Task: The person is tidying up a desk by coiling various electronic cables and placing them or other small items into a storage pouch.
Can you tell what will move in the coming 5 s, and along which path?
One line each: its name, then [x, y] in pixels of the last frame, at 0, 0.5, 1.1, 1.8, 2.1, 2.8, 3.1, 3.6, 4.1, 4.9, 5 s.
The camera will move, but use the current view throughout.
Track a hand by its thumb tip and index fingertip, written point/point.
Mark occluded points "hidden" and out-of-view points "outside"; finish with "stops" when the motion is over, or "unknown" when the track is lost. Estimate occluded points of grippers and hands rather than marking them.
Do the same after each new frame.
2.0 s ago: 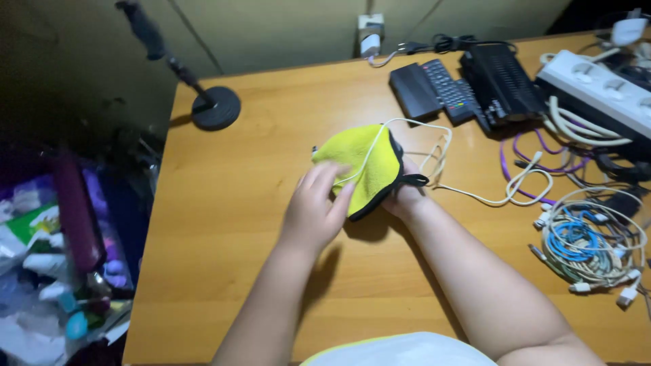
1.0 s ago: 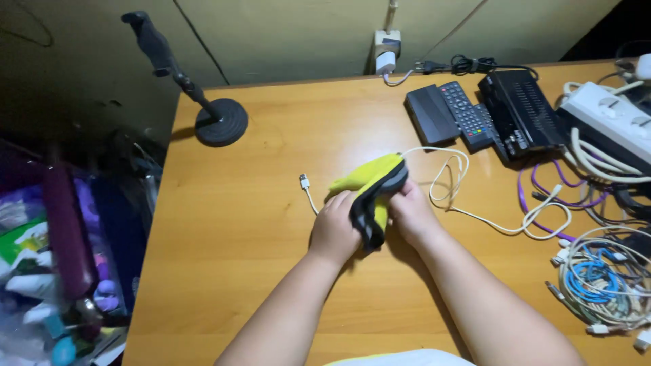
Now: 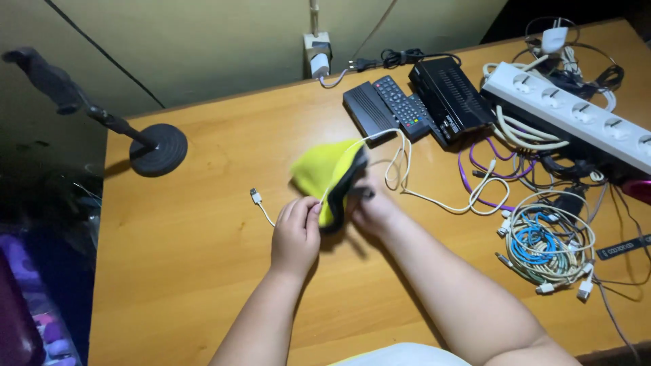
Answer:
yellow cloth with black trim: [331, 177] [359, 154] [374, 159] [343, 167] [326, 198] [351, 180] [348, 164] [355, 160] [346, 177] [374, 155] [340, 172]
white USB cable: [403, 168] [414, 172] [429, 178] [401, 178] [399, 180] [420, 176] [416, 172] [416, 153] [402, 168] [433, 150] [386, 133]
left hand: [315, 207]/[316, 203] [312, 207]/[312, 205] [330, 208]/[328, 199] [312, 212]/[311, 201] [326, 221]/[320, 200] [331, 211]/[329, 197] [321, 204]/[321, 198] [290, 201]/[290, 195] [321, 218]/[322, 205] [315, 201]/[317, 198] [314, 200]/[315, 197]
right hand: [353, 181]/[347, 170] [372, 165]/[372, 150] [388, 158]/[381, 147] [359, 162]/[349, 153] [336, 201]/[329, 190] [355, 181]/[349, 168] [370, 171]/[366, 157] [366, 159]/[362, 146] [356, 181]/[349, 165] [383, 163]/[381, 144] [363, 179]/[360, 158]

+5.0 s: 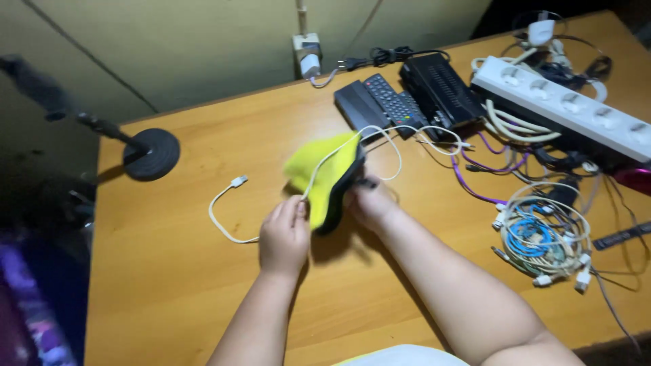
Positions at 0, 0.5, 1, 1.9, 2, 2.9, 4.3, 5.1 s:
yellow cloth with black trim: [325, 175] [349, 157] [341, 178] [319, 180] [305, 202] [357, 168] [349, 169] [354, 157]
white USB cable: [366, 134] [309, 182] [263, 254] [312, 205] [262, 259] [265, 259] [265, 258] [308, 209]
left hand: [299, 205]/[300, 201] [282, 212]/[282, 205] [312, 224]/[312, 208] [309, 218]/[310, 208] [311, 222]/[311, 207] [317, 219]/[320, 211] [318, 222]/[321, 212] [305, 218]/[308, 212]
right hand: [349, 181]/[344, 161] [354, 163]/[351, 145] [347, 180]/[338, 166] [339, 186]/[330, 175] [321, 210]/[310, 196] [370, 164]/[366, 150] [360, 169]/[355, 154] [368, 159]/[359, 151]

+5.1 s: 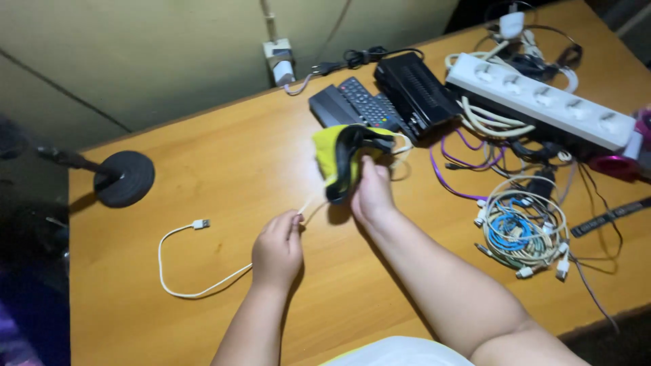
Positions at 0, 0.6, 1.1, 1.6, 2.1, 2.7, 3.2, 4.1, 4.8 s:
yellow cloth with black trim: [346, 156] [359, 156] [364, 158] [341, 175] [319, 188] [310, 195] [312, 186] [336, 180] [361, 158]
white USB cable: [302, 211] [318, 215] [273, 264] [270, 261] [257, 265] [243, 278] [246, 273] [231, 210] [223, 207]
left hand: [299, 221]/[302, 215] [311, 228]/[314, 219] [322, 229]/[326, 222] [325, 224]/[319, 227] [314, 230]/[316, 220] [304, 232]/[304, 225] [305, 224]/[306, 215] [326, 229]/[318, 223] [310, 224]/[310, 216]
right hand: [361, 157]/[351, 149] [374, 158]/[363, 150] [366, 166]/[364, 153] [344, 190]/[338, 179] [320, 204]/[316, 183] [314, 208]/[306, 196] [343, 186]/[335, 178] [336, 196]/[332, 182] [353, 172]/[348, 167]

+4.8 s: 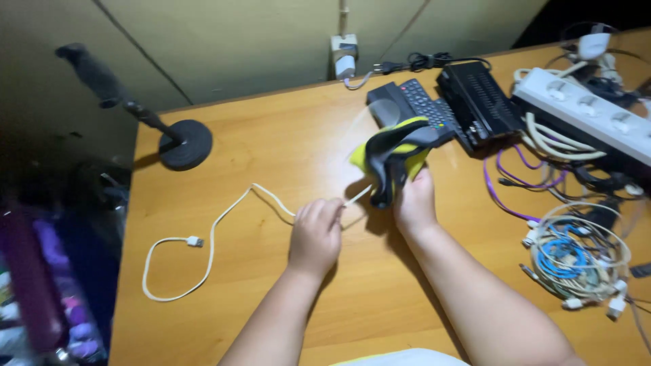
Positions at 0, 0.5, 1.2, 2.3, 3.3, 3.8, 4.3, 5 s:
yellow cloth with black trim: [395, 155] [366, 178] [339, 189] [399, 135] [377, 170] [357, 172] [351, 162] [421, 144]
white USB cable: [256, 187] [258, 199] [239, 217] [225, 222] [256, 210] [236, 218] [227, 226] [242, 220]
left hand: [338, 214]/[339, 206] [360, 219]/[353, 199] [330, 223]/[336, 215] [324, 215]/[327, 207] [353, 214]/[358, 202] [328, 214]/[333, 201] [329, 222]/[334, 211] [352, 228]/[356, 223]
right hand: [385, 168]/[380, 162] [371, 190]/[365, 174] [340, 199]/[334, 188] [413, 141]/[403, 130] [378, 184]/[373, 176] [388, 169]/[363, 159] [374, 165]/[358, 159] [419, 147]/[425, 137]

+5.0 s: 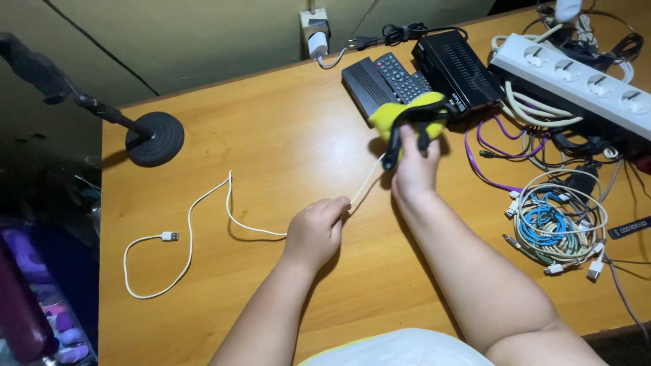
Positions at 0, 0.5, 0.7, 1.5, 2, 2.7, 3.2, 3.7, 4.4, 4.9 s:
yellow cloth with black trim: [407, 123] [394, 122] [332, 163] [351, 153] [366, 137] [356, 144] [410, 116] [373, 147] [346, 161] [364, 149]
white USB cable: [229, 208] [204, 211] [225, 204] [204, 206] [195, 213] [185, 217] [188, 212] [192, 222] [189, 217] [197, 216]
left hand: [341, 211]/[345, 206] [292, 186]/[295, 181] [320, 199]/[323, 189] [337, 201]/[337, 189] [323, 195]/[327, 186] [309, 198]/[312, 189] [290, 187]/[296, 183] [248, 193]/[254, 186] [321, 206]/[326, 199] [340, 213]/[343, 208]
right hand: [405, 126]/[411, 115] [403, 125]/[394, 116] [345, 166]/[338, 165] [351, 167]/[349, 156] [371, 146]/[366, 138] [360, 151]/[353, 140] [415, 119]/[411, 109] [384, 162]/[369, 148] [343, 164]/[339, 158] [352, 161]/[354, 148]

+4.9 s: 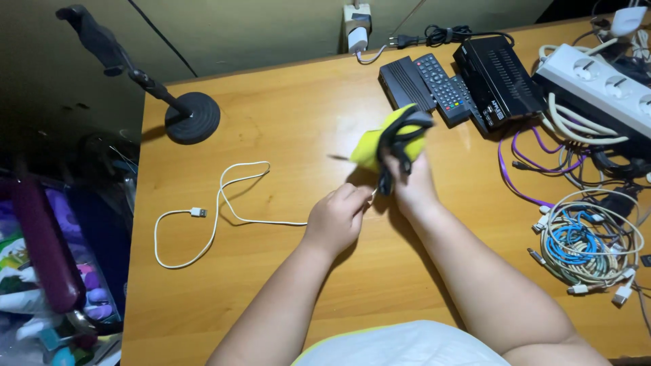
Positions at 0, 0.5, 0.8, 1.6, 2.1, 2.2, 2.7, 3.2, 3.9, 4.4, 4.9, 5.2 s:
yellow cloth with black trim: [393, 142] [407, 129] [413, 128] [458, 140] [469, 146] stops
white USB cable: [224, 193] [224, 188] [223, 190] [249, 280] [249, 280] [243, 278] [226, 262] [228, 258] [385, 287] [449, 278] [457, 278] [436, 290]
left hand: [365, 203]/[368, 198] [367, 200]/[369, 199] [368, 200]/[371, 197] outside [258, 348]/[261, 354] [255, 334]/[259, 342] outside outside [284, 352]/[285, 343] unknown
right hand: [380, 152]/[383, 140] [407, 134]/[408, 125] [404, 133]/[409, 125] [438, 217]/[466, 180] outside/[305, 363] [347, 327]/[325, 297] [265, 278]/[242, 247] [284, 271]/[266, 263] [456, 282]/[448, 255] [518, 282]/[516, 251] [514, 285]/[521, 256] [497, 295]/[482, 279]

